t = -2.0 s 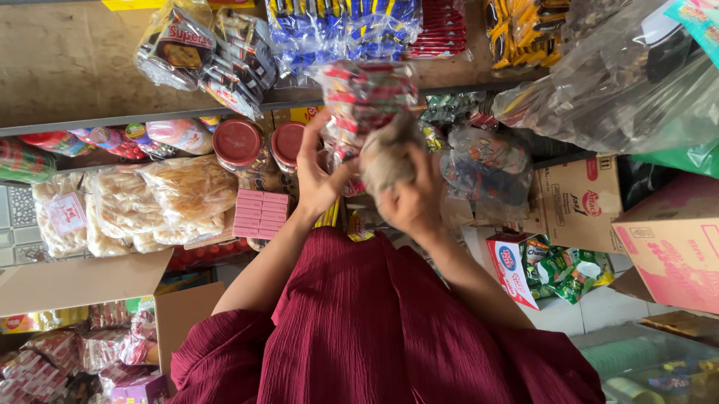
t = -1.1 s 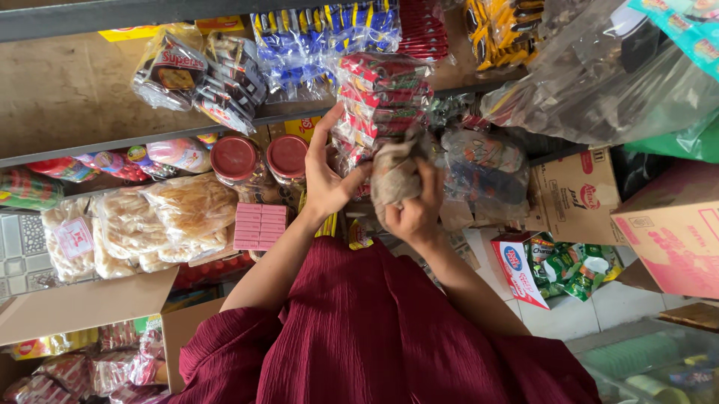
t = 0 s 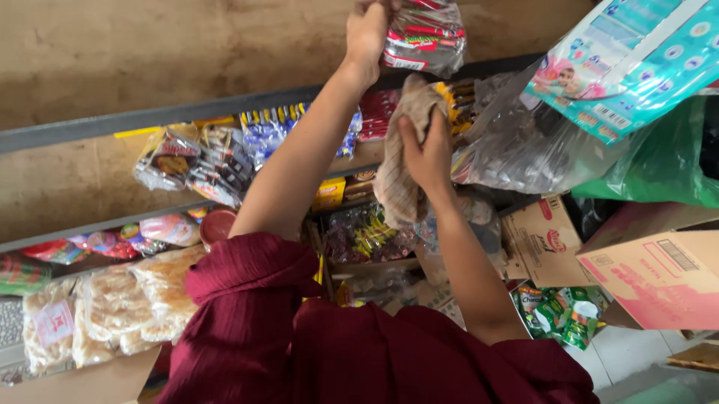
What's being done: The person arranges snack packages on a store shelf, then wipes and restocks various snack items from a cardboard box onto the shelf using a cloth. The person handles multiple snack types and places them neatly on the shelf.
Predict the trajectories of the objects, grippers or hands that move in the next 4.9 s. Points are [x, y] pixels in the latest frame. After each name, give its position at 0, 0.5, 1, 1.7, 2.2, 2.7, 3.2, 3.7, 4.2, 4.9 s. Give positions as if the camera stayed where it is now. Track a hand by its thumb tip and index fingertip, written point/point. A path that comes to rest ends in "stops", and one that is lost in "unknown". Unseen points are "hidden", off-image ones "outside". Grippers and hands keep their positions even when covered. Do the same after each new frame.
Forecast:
red snack multipack in clear plastic: [425, 36] [441, 23] [427, 4] [402, 4] [357, 10] outside outside outside outside outside
beige checked cloth: [407, 151] [403, 176] [408, 131] [404, 130] [391, 142] [408, 130] [427, 136] [436, 142] [444, 138] [442, 142]
left hand: outside [413, 20]/outside [407, 52]/[414, 21] [376, 25]/[378, 19] outside [416, 45]/outside [463, 19]/outside outside outside outside
right hand: [401, 124]/[420, 107] [413, 148]/[422, 139] [426, 106]/[435, 98] [421, 101]/[431, 94] [399, 115]/[409, 111] [427, 100]/[437, 95] [432, 99]/[443, 89] [432, 103]/[436, 91] [432, 107]/[433, 96] [426, 113]/[436, 99]

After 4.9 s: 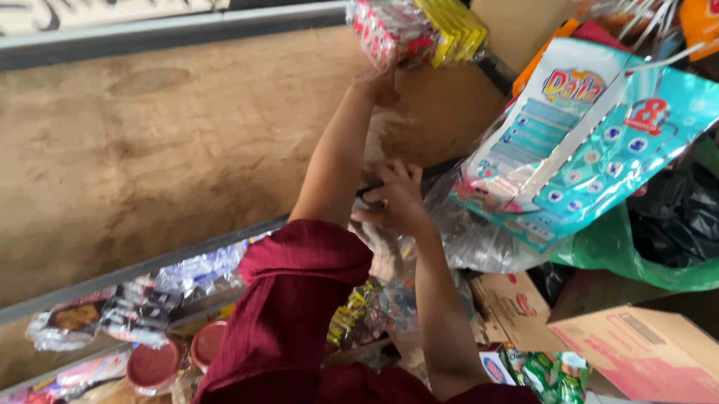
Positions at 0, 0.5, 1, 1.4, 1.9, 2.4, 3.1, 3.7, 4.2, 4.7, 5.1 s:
red snack multipack in clear plastic: [390, 29] [396, 67] hidden hidden hidden hidden hidden hidden hidden hidden hidden
beige checked cloth: [380, 249] [350, 239] [355, 249] [297, 306] [316, 337] [301, 360] [333, 380] [328, 361] [338, 348] [261, 319] [285, 349]
yellow Nabati wafer multipack: [265, 402] [265, 402] [265, 402] [265, 402] [265, 402] [265, 402] [267, 397] outside [264, 353] [267, 378] [266, 363]
left hand: [409, 89]/[407, 31] [375, 161]/[381, 132] [325, 263]/[333, 236] [259, 328]/[249, 302] [211, 382]/[201, 371] [264, 395]/[244, 371] [294, 390]/[239, 376] outside/[282, 383] [228, 346]/[264, 326] [248, 355]/[285, 335] [261, 342]/[294, 330]
right hand: [358, 221]/[367, 205] [361, 213]/[376, 195] [352, 223]/[365, 217] [315, 285]/[316, 273] [353, 343]/[361, 316] [308, 389]/[351, 334] [336, 395]/[362, 355] [334, 371]/[360, 329] [334, 361]/[368, 329] [243, 357]/[252, 323] outside

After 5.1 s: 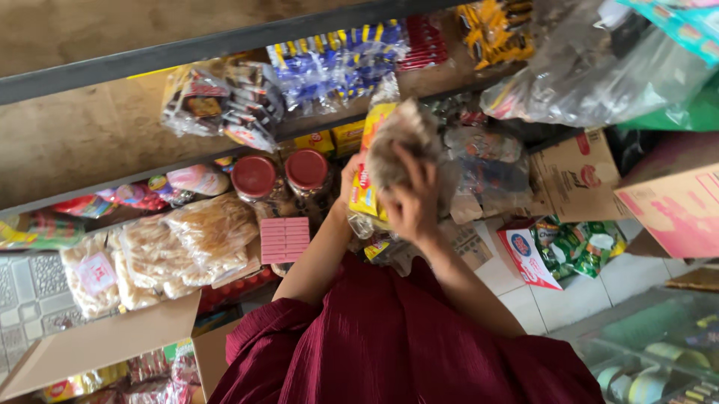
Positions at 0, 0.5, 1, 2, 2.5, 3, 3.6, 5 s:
beige checked cloth: [404, 146] [446, 139] [488, 130] [421, 154] [451, 113] [419, 146] [433, 142] [439, 110]
yellow Nabati wafer multipack: [372, 168] [403, 188] [405, 159] [396, 133] [402, 164] [388, 143] [388, 130] [406, 159]
left hand: [365, 152]/[392, 148] [396, 162]/[426, 161] [387, 153]/[411, 143] [378, 129]/[407, 129] [384, 151]/[404, 154] [374, 131]/[402, 127] [374, 123]/[400, 119] [402, 145]/[393, 131]
right hand: [382, 192]/[388, 192] [417, 177]/[422, 176] [522, 125]/[533, 113] [408, 192]/[413, 188] [445, 111]/[450, 111] [415, 171]/[419, 169] [422, 161]/[424, 165] [426, 129]/[426, 124]

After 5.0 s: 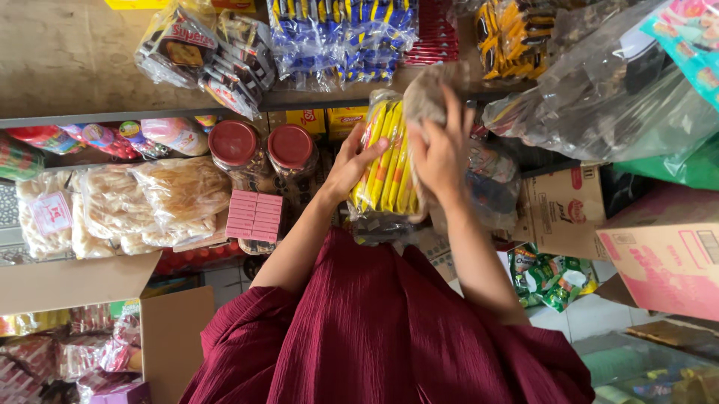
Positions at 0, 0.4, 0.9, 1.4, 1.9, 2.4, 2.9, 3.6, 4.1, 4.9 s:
beige checked cloth: [430, 112] [434, 124] [393, 197] [437, 134] [437, 132] [425, 131] [392, 218] [414, 212] [402, 175] [392, 190]
yellow Nabati wafer multipack: [388, 157] [384, 166] [383, 133] [380, 167] [393, 161] [385, 162] [389, 125] [357, 110] [346, 116] [363, 130]
left hand: [385, 142]/[381, 125] [386, 150]/[379, 132] [378, 144]/[362, 111] [398, 185]/[388, 137] [392, 187]/[383, 138] [385, 186]/[371, 141] [388, 171]/[350, 124] [347, 146]/[355, 116] [325, 121]/[312, 96] [340, 118]/[367, 117]
right hand: [413, 129]/[415, 124] [413, 141]/[414, 142] [387, 214]/[391, 209] [408, 178]/[421, 179] [420, 145]/[427, 150] [419, 140]/[420, 142] [399, 155]/[377, 160] [406, 154]/[383, 157] [381, 189]/[408, 150] [373, 220]/[382, 207]

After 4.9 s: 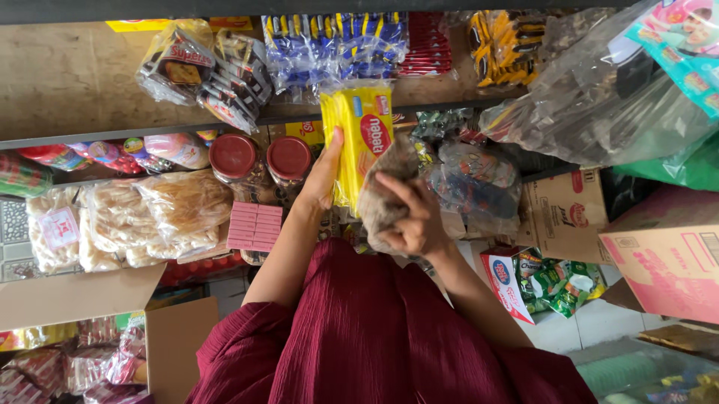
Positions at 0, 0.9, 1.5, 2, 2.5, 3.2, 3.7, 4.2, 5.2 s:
beige checked cloth: [388, 200] [388, 176] hidden hidden [319, 201] stops
yellow Nabati wafer multipack: [359, 140] [320, 166] [292, 170] [308, 152] [484, 59] outside outside outside outside
left hand: [336, 130]/[363, 128] [292, 157]/[318, 159] [260, 162]/[285, 158] [292, 145]/[291, 127] [431, 91]/[422, 34] outside outside outside outside
right hand: [370, 229]/[379, 216] [395, 129]/[396, 122] [299, 184]/[304, 168] [368, 166]/[361, 134] [472, 147]/[495, 86] [515, 12]/outside outside outside outside

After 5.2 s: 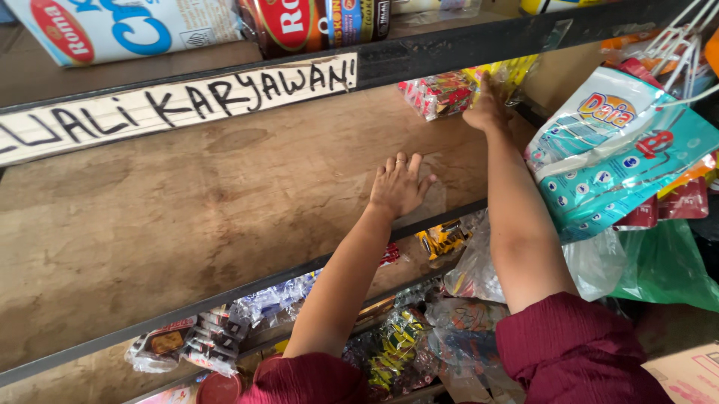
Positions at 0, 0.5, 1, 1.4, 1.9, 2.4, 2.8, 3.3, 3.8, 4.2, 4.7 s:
left hand: [436, 176]/[418, 153] [433, 175]/[417, 156] [424, 246]/[424, 232] [318, 361]/[324, 345] outside outside outside outside outside outside outside
right hand: [465, 112]/[489, 60] [448, 128]/[465, 83] [445, 201]/[445, 179] [368, 329]/[366, 310] outside outside outside outside outside outside outside

